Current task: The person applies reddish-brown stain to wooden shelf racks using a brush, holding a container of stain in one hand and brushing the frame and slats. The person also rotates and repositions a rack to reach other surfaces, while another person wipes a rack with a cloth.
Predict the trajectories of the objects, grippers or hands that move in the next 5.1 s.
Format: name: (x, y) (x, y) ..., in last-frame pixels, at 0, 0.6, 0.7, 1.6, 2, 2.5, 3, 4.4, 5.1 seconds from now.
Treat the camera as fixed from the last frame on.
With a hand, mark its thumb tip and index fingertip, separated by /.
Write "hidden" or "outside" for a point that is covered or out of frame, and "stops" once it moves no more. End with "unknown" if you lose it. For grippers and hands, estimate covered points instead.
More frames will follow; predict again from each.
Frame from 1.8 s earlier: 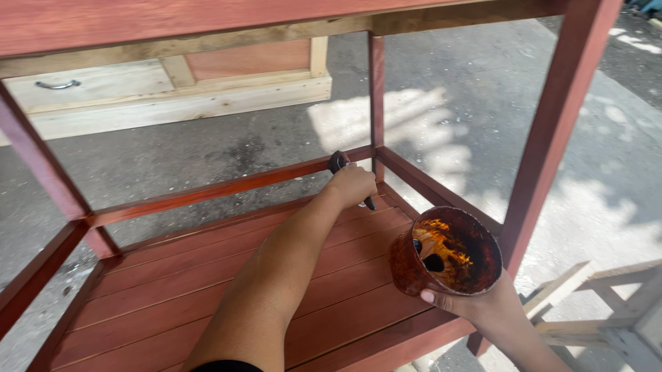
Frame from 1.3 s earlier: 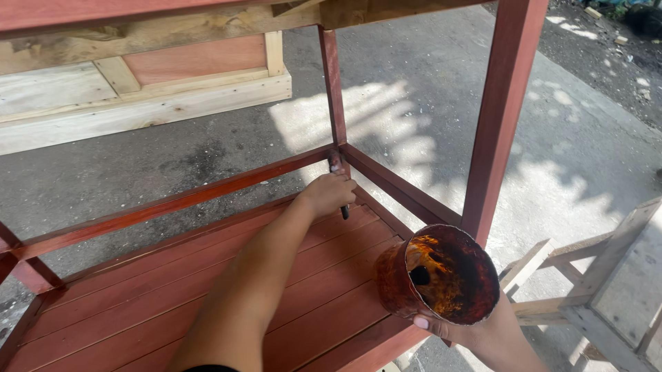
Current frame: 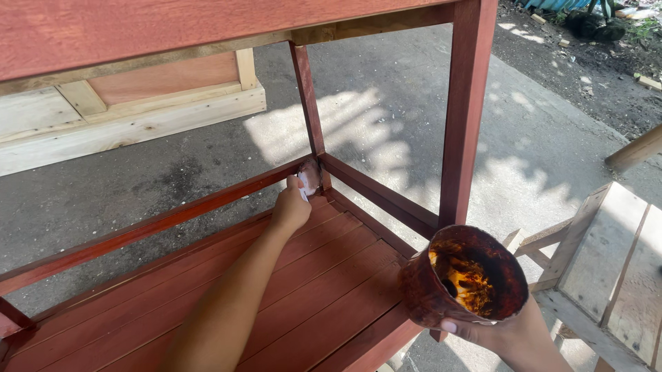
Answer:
paintbrush wrapped with white cloth: (304, 184) (316, 182) (321, 185) (392, 264) (390, 246) (347, 231) (327, 206) (339, 199) (381, 246)
cut plastic stain container: (465, 279) (415, 305) (415, 303) (456, 332) (444, 347) (452, 344) (426, 345) (414, 334) (430, 338)
left hand: (308, 190)/(304, 171) (331, 182)/(327, 177) (336, 185)/(332, 179) (392, 283)/(388, 260) (411, 248)/(380, 241) (365, 225)/(341, 221) (338, 199)/(324, 198) (346, 206)/(338, 199) (376, 264)/(366, 254)
right hand: (447, 323)/(464, 260) (405, 345)/(431, 268) (406, 343)/(433, 270) outside/(469, 288) outside/(455, 298) outside/(460, 295) outside/(425, 286) outside/(414, 278) outside/(419, 292)

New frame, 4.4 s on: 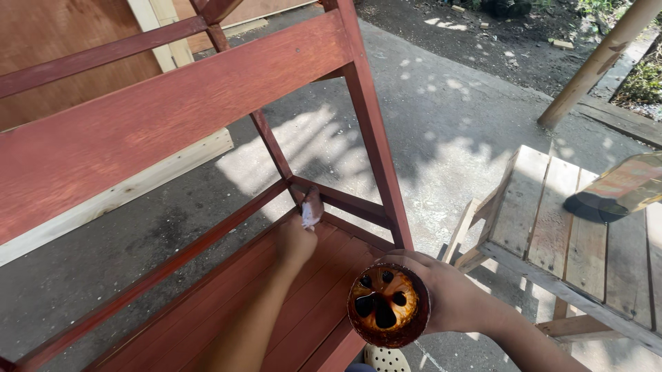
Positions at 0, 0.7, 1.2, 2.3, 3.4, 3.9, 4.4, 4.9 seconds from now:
paintbrush wrapped with white cloth: (309, 213) (350, 242) (276, 207) (184, 261) outside (168, 275) (108, 344) (132, 321)
cut plastic stain container: (388, 304) (400, 303) (367, 274) (253, 282) (221, 296) (262, 269) (231, 271) (192, 277)
left hand: (316, 216)/(309, 213) (349, 258)/(341, 252) (281, 214)/(274, 209) (187, 277)/(180, 273) outside (177, 288)/(170, 282) (105, 367)/(102, 362) (96, 369)/(106, 337)
right hand: (400, 337)/(379, 261) (429, 352)/(386, 270) (377, 316)/(361, 247) (277, 314)/(252, 255) (246, 332)/(216, 261) (281, 302)/(263, 239) (251, 298)/(234, 242) (210, 310)/(189, 248)

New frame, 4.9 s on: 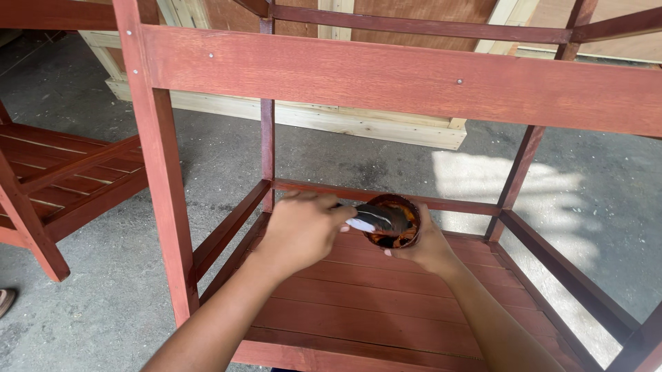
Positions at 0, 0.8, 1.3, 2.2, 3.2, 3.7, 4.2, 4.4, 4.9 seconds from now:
paintbrush wrapped with white cloth: (368, 218) (412, 209) (429, 209) (431, 251) (365, 211) (331, 211) (323, 215) (397, 229) (337, 208)
cut plastic stain container: (392, 222) (429, 226) (448, 226) (441, 225) (509, 253) (499, 243) (494, 239) (487, 232) (483, 229)
left hand: (335, 226)/(350, 214) (410, 226)/(432, 178) (439, 225)/(438, 195) (428, 257)/(435, 239) (372, 193)/(361, 191) (333, 192)/(324, 194) (337, 210)/(333, 208) (410, 227)/(412, 214) (345, 205)/(344, 199)
right hand: (385, 254)/(405, 202) (410, 255)/(424, 209) (422, 255)/(439, 214) (432, 258)/(438, 222) (492, 278)/(519, 237) (481, 268)/(509, 226) (476, 267)/(503, 222) (468, 258)/(493, 220) (465, 254)/(488, 216)

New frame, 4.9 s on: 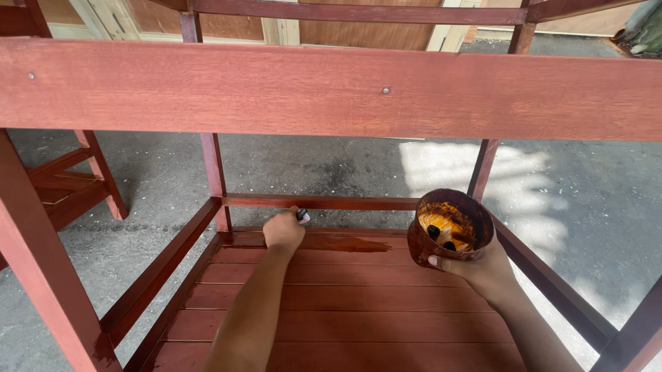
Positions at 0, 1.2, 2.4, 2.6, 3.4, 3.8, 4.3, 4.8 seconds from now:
paintbrush wrapped with white cloth: (298, 218) (291, 232) (406, 220) (366, 223) (369, 228) (437, 230) (384, 228) (434, 232)
cut plastic stain container: (450, 229) (422, 235) (478, 248) (499, 263) (528, 344) (506, 361) outside outside
left hand: (307, 213)/(305, 207) (309, 223)/(310, 218) (412, 212)/(407, 205) (375, 207)/(368, 210) (374, 214)/(366, 213) (444, 219)/(434, 218) (391, 217)/(383, 216) (437, 215)/(432, 217)
right hand: (433, 260)/(454, 214) (408, 269)/(419, 225) (458, 283)/(480, 239) (480, 298)/(499, 253) outside/(522, 324) outside/(520, 332) outside/(532, 333) outside/(537, 349)

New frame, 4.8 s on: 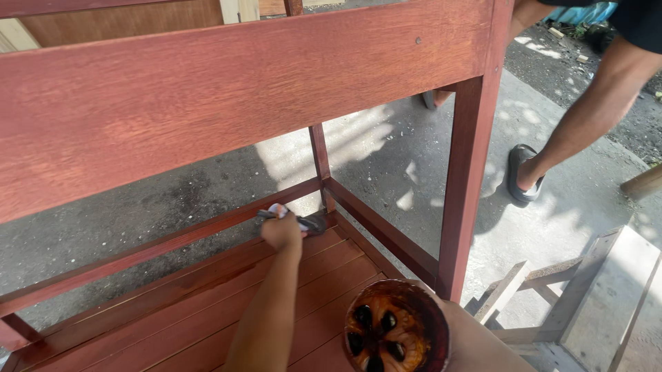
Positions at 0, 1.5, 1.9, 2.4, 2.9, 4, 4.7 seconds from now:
paintbrush wrapped with white cloth: (295, 220) (9, 315) (186, 248) (303, 198) (308, 206) (193, 247) outside
cut plastic stain container: (395, 330) (363, 272) (389, 273) (417, 315) (413, 326) (339, 316) (247, 323)
left hand: (291, 203)/(288, 206) (12, 280)/outside (191, 241)/(190, 232) (305, 191)/(305, 183) (308, 185)/(301, 186) (189, 220)/(187, 229) (5, 292)/outside
right hand: (406, 360)/(401, 294) (362, 312)/(360, 251) (388, 316)/(388, 251) (409, 354)/(397, 279) (406, 358)/(394, 286) outside/(330, 292) outside/(244, 288)

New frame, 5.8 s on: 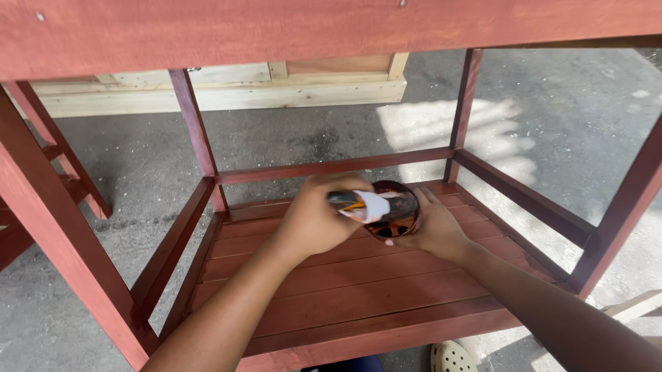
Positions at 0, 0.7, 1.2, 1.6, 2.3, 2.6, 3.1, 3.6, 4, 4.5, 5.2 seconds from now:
paintbrush wrapped with white cloth: (370, 206) (403, 235) (358, 184) (336, 198) (225, 201) (298, 217) (274, 218) (267, 219) (264, 214) (402, 178) (274, 196)
cut plastic stain container: (393, 213) (403, 230) (393, 212) (438, 200) (424, 195) (418, 195) (423, 193) (411, 192) (424, 195) (462, 189) (482, 193)
left hand: (376, 213)/(371, 196) (396, 237)/(408, 229) (364, 193)/(354, 178) (336, 181)/(333, 182) (231, 182)/(230, 176) (321, 206)/(321, 208) (299, 201)/(292, 203) (288, 207)/(286, 205) (291, 199)/(286, 201) (412, 173)/(411, 166) (287, 188)/(283, 179)
right hand: (390, 247)/(400, 192) (389, 253)/(394, 200) (392, 242)/(408, 187) (428, 228)/(447, 183) (416, 223)/(431, 181) (409, 224)/(425, 180) (414, 223)/(432, 182) (401, 222)/(419, 179) (413, 224)/(435, 181) (445, 217)/(474, 176) (465, 221)/(492, 181)

